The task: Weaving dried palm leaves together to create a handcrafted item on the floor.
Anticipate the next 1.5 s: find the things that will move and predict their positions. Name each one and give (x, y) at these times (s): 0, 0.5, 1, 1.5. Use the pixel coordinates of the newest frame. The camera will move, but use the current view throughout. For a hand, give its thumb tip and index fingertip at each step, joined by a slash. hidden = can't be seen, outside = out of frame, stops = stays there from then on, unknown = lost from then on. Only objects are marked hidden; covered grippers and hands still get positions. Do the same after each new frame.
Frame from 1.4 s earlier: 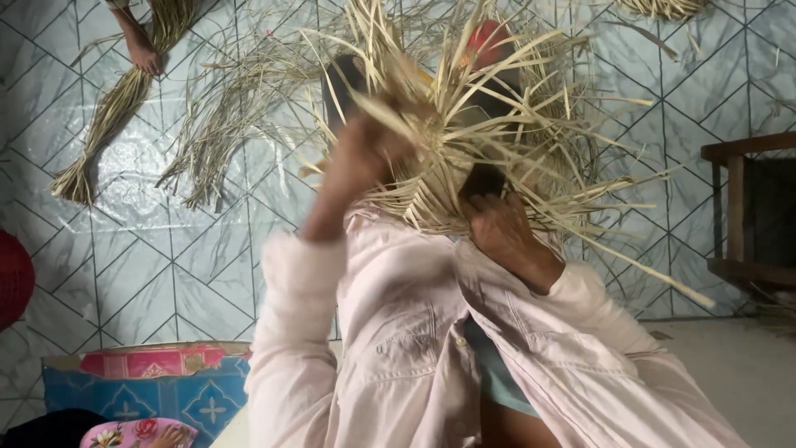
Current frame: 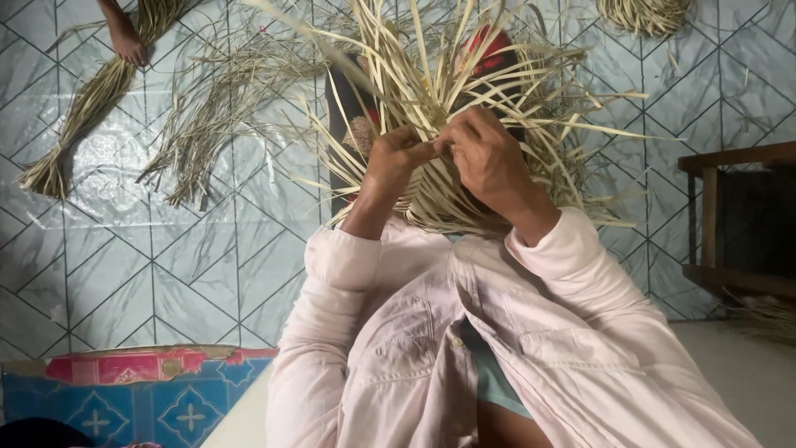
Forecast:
partly woven palm leaf piece: (433, 147) (441, 150) (442, 154) (447, 154)
left hand: (438, 148)/(429, 147) (450, 153)/(431, 153) (453, 155)/(431, 174) (448, 163)/(430, 178)
right hand: (456, 140)/(445, 148) (446, 136)/(446, 134) (437, 133)/(450, 138) (431, 150)/(447, 149)

